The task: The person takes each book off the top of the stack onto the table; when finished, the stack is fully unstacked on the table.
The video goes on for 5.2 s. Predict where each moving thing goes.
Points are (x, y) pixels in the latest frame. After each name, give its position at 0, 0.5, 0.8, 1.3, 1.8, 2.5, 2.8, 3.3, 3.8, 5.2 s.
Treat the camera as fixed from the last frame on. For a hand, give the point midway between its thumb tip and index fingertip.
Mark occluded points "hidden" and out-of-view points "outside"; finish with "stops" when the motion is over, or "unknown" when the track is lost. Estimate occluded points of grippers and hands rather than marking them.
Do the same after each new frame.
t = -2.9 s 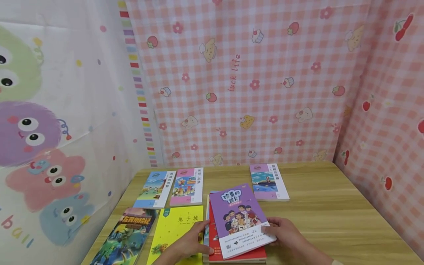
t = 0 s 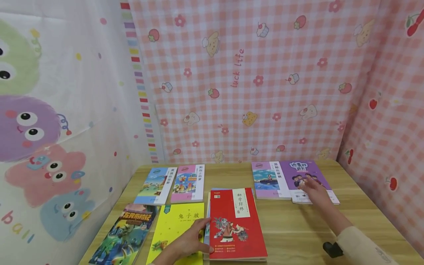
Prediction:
red book with white title label: (236, 222) (236, 222) (236, 222) (236, 223) (241, 224) (253, 226) (265, 227) (283, 227) (295, 235) (292, 231)
right hand: (295, 180) (263, 204) (258, 214) (254, 221) (259, 222) (271, 222) (284, 223) (303, 225) (314, 239) (292, 220)

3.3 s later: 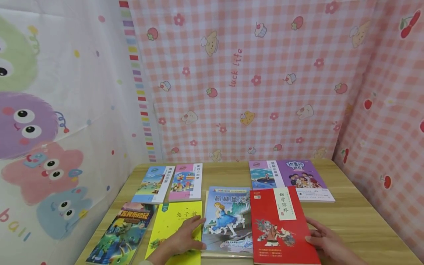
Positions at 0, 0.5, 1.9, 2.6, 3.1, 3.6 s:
red book with white title label: (280, 225) (291, 233) (288, 229) stops
right hand: (299, 223) (310, 236) (288, 218) (253, 217) (254, 217) (255, 213)

